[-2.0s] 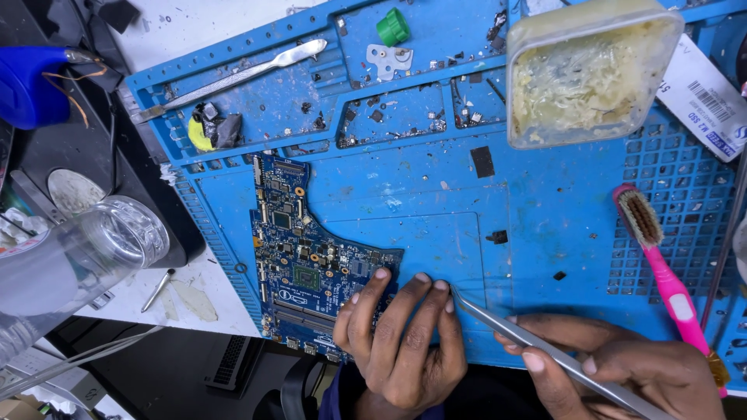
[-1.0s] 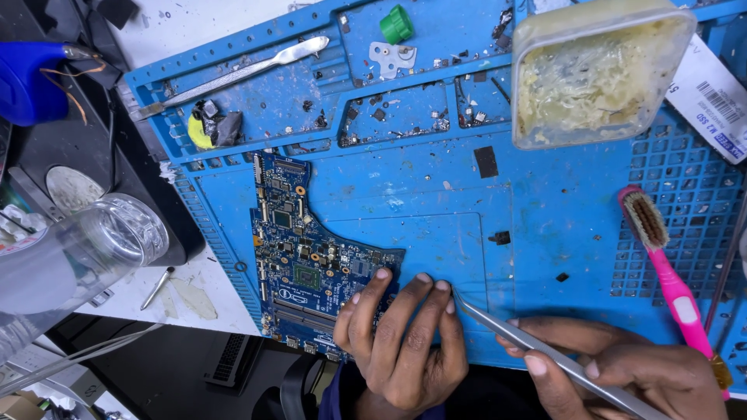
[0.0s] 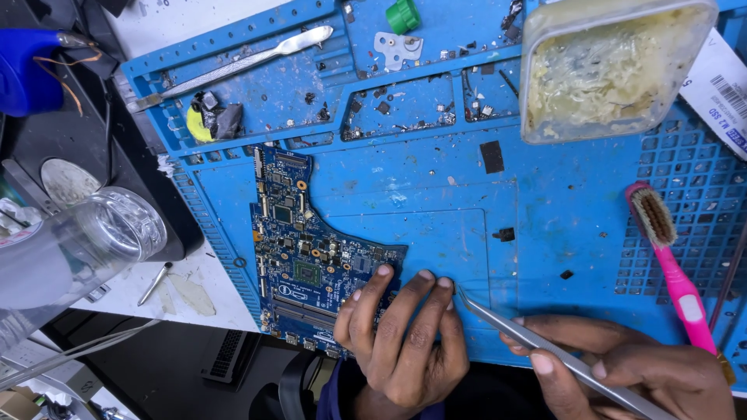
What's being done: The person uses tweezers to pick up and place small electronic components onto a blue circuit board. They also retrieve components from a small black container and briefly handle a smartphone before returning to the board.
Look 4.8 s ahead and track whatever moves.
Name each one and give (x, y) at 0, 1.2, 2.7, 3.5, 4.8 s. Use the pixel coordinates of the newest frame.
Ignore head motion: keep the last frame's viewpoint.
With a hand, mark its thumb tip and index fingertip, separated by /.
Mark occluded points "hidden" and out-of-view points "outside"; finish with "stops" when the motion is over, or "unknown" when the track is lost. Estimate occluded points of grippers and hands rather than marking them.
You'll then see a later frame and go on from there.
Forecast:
right hand: (540, 345)/outside (544, 343)/(535, 330) (537, 340)/outside (539, 338)/(533, 335) (515, 368)/(494, 326)

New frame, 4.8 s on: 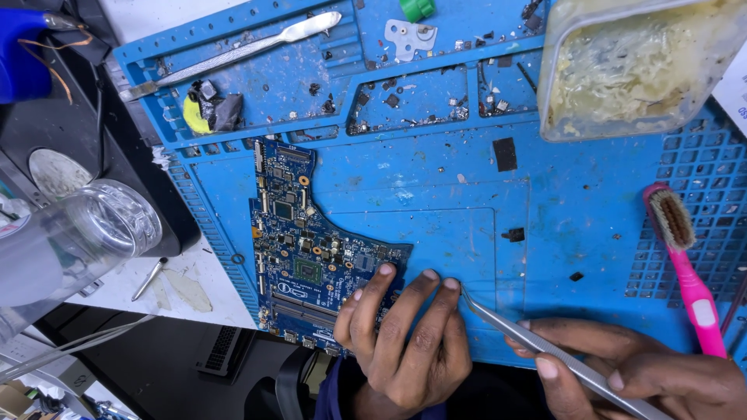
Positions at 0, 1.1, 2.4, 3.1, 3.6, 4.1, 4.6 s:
curved metal tweezers: (574, 365) (575, 368) outside outside outside outside outside
left hand: (451, 294)/(457, 285) (452, 296)/(458, 287) outside outside outside outside outside
right hand: (516, 368)/(494, 326) (547, 364)/(536, 328) outside outside outside outside unknown

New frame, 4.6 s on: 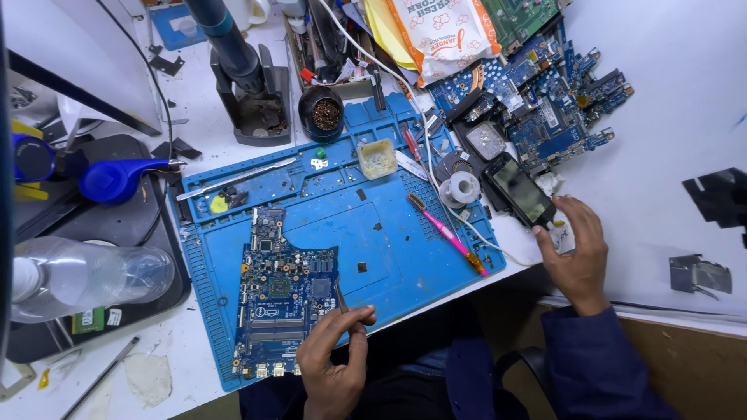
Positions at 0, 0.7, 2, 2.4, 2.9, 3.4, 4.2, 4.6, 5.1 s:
right hand: (538, 227)/(553, 201) (508, 217)/(531, 173) (546, 215)/(552, 185) (556, 230)/(560, 201) (560, 234)/(558, 209) (534, 212)/(535, 184) (516, 203)/(518, 176) (566, 212)/(570, 180) (630, 241)/(643, 205)

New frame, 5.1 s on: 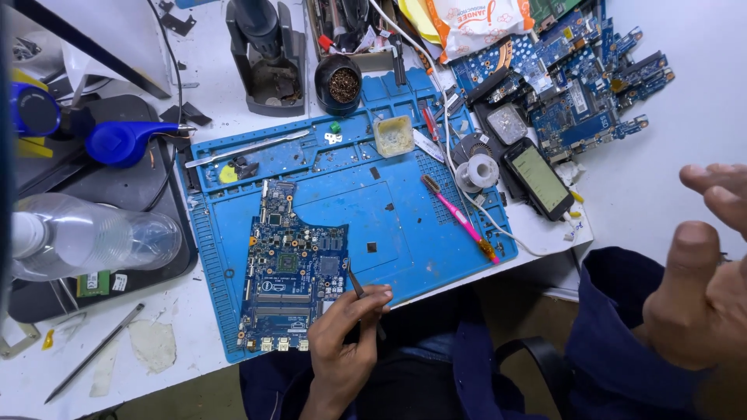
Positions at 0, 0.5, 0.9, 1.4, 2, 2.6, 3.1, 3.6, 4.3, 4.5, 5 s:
curved metal tweezers: (365, 303) (359, 309) (361, 305) (410, 293) (474, 225) (453, 224) (458, 220) (450, 225) stops
left hand: (379, 305)/(389, 294) (377, 310)/(379, 302) (381, 310)/(377, 297) (403, 288)/(407, 270) (387, 242)/(382, 226) (382, 238)/(377, 222) (386, 237)/(378, 222) (383, 237)/(374, 222) stops

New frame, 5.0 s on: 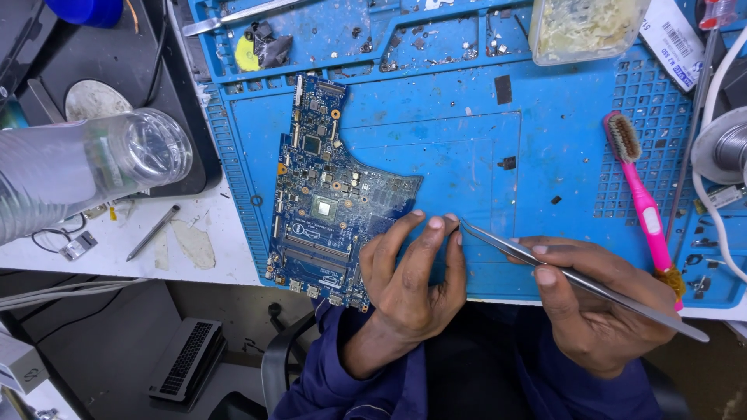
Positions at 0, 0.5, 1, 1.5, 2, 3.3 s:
curved metal tweezers: (581, 281) (581, 284) (580, 285) (597, 283) (581, 290) (529, 312)
right hand: (544, 258)/(543, 252) (538, 257)/(543, 253) (541, 255)/(544, 253) (568, 270)/(568, 252) (549, 270)/(547, 260) (499, 277)/(501, 265)

